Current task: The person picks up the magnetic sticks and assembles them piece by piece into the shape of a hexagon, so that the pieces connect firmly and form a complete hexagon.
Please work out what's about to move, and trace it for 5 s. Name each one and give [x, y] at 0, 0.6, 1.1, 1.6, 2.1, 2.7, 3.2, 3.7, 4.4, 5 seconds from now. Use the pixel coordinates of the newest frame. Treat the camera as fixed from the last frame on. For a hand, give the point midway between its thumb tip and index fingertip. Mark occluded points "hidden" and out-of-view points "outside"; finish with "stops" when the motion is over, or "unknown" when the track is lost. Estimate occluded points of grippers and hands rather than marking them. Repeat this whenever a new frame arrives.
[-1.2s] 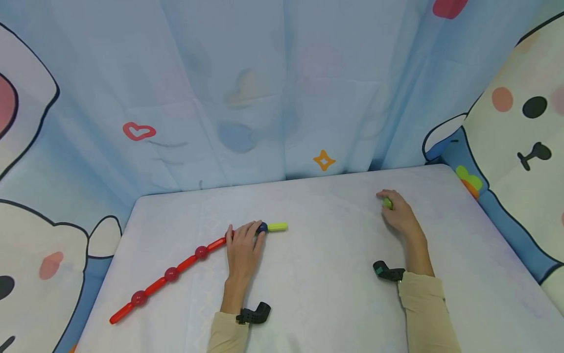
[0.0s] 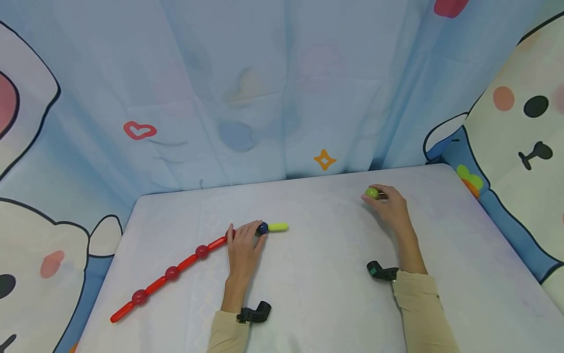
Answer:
red and yellow-green magnetic stick-and-ball chain: [202, 252] [201, 252] [199, 252] [199, 253] [199, 252] [199, 252] [201, 253] [208, 251] [217, 246] [235, 240]
green magnetic ball: [372, 193] [351, 197] [318, 208] [305, 220] [297, 223] [294, 225] [293, 229] [301, 231] [308, 225] [327, 215]
right hand: [380, 191] [360, 195] [329, 207] [317, 218] [308, 221] [306, 223] [305, 225] [307, 231] [314, 225] [333, 215]

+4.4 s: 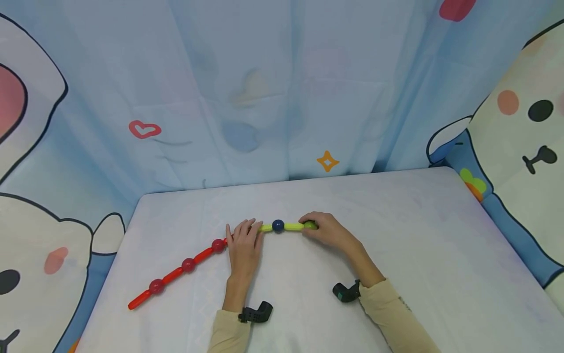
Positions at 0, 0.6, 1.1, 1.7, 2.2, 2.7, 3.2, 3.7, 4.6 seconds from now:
red and yellow-green magnetic stick-and-ball chain: [219, 246] [237, 240] [253, 230] [265, 223] [266, 219] [266, 217] [267, 214] [267, 213] [266, 207]
green magnetic ball: [310, 227] [329, 217] [347, 211] [358, 208] [359, 209] [357, 212] [356, 223] [355, 236] [342, 252]
left hand: [279, 226] [275, 224] [272, 224] [257, 228] [251, 229] [253, 228] [257, 226] [265, 232] [272, 228]
right hand: [316, 226] [336, 217] [353, 211] [365, 207] [365, 209] [363, 215] [359, 226] [356, 229] [345, 239]

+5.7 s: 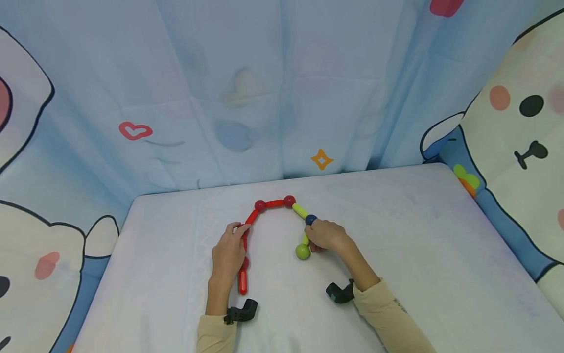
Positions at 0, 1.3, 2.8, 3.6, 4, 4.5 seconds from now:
left hand: [265, 231] [271, 241] [299, 254] [300, 258] [300, 255] [261, 225]
right hand: [325, 237] [323, 240] [323, 240] [322, 238] [320, 239] [328, 215]

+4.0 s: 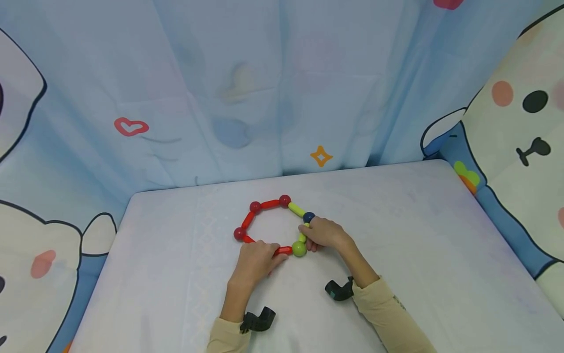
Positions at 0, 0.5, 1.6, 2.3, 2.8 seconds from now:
left hand: [299, 252] [260, 222] [268, 226] [271, 227] unknown
right hand: [319, 237] [327, 213] [313, 215] [311, 218] unknown

